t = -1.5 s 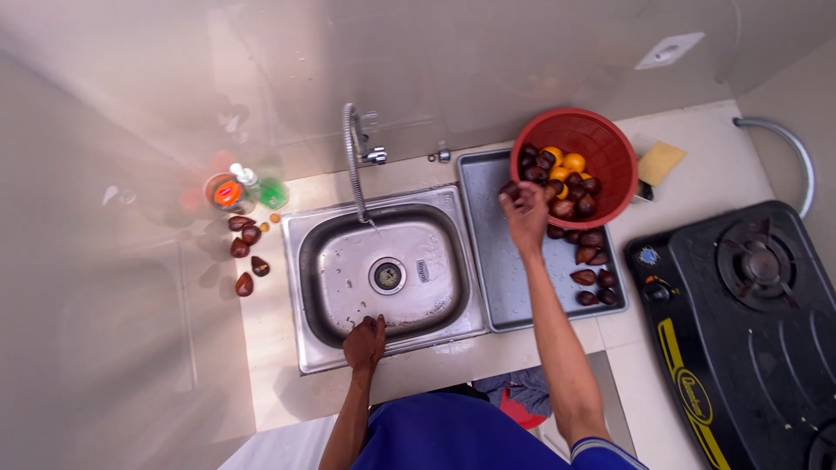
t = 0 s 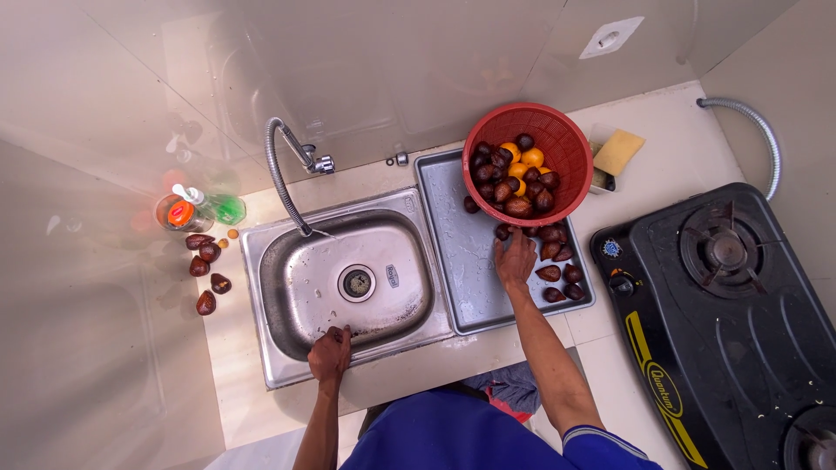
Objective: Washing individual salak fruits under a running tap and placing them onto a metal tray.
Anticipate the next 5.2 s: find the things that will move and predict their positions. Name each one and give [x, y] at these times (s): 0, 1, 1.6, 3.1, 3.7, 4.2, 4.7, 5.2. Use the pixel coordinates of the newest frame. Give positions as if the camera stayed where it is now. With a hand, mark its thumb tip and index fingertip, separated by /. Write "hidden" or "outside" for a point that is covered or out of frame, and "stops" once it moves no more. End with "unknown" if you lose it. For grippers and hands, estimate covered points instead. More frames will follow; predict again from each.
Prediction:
brown salak fruit: [504, 231] [436, 278] [416, 306] [412, 304] [416, 292] [372, 260] [319, 245] [324, 243]
left hand: [347, 328]/[343, 340] [349, 330]/[345, 340] [348, 333]/[345, 343] [348, 334]/[343, 338] [348, 335]/[344, 339] [345, 335]/[344, 338] [309, 269]/[319, 258] [325, 246]/[325, 241]
right hand: [498, 242]/[510, 232] [432, 281]/[440, 273] [413, 309]/[422, 300] [411, 305]/[416, 295] [416, 293]/[419, 284] [370, 257]/[375, 247] [313, 241]/[313, 226] [318, 232]/[313, 223]

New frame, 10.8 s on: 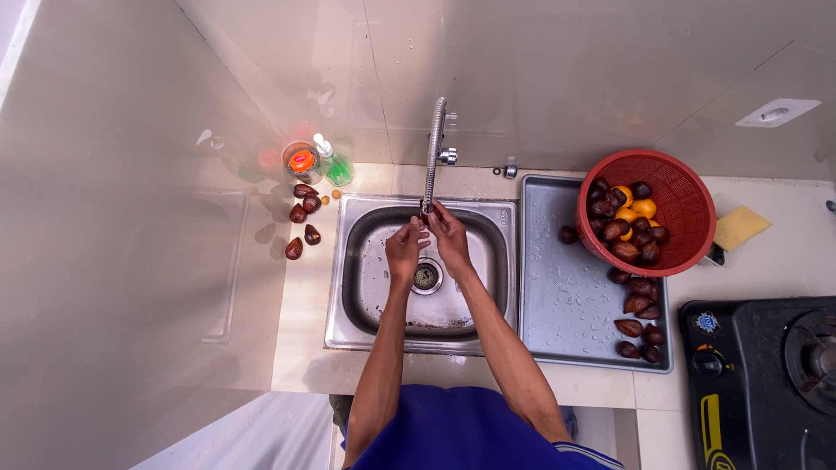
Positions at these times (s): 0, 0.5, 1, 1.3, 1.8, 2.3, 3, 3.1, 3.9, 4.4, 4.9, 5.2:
left hand: [416, 218]/[420, 219] [415, 218]/[418, 214] [420, 222]/[421, 216] [423, 224]/[423, 217] [419, 220]/[418, 212] [424, 218]/[421, 209] [429, 223]/[425, 213] [430, 225]/[425, 214] [423, 222]/[418, 209] [416, 212]/[425, 225] [419, 215]/[428, 236] [429, 221]/[435, 238]

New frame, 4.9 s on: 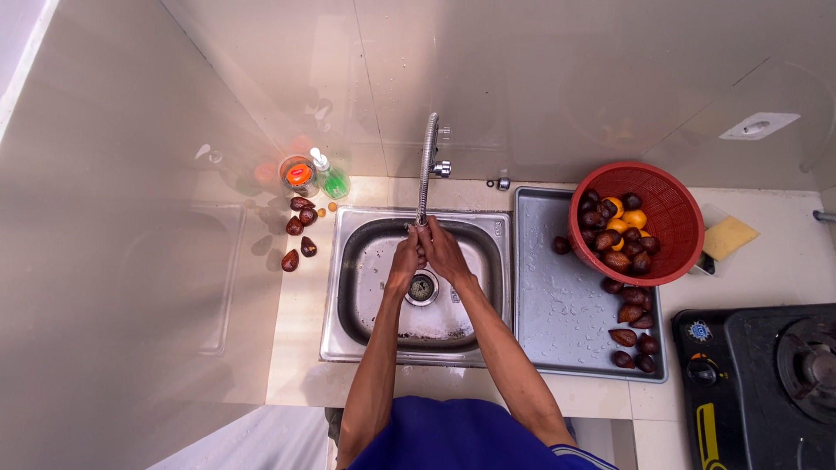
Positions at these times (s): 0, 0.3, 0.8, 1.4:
left hand: [415, 226]/[424, 246] [424, 232]/[431, 249] [432, 240]/[430, 226] [422, 218]/[425, 221]
right hand: [422, 226]/[417, 223] [430, 234]/[426, 222] [443, 241]/[443, 222] [445, 272]/[443, 249]

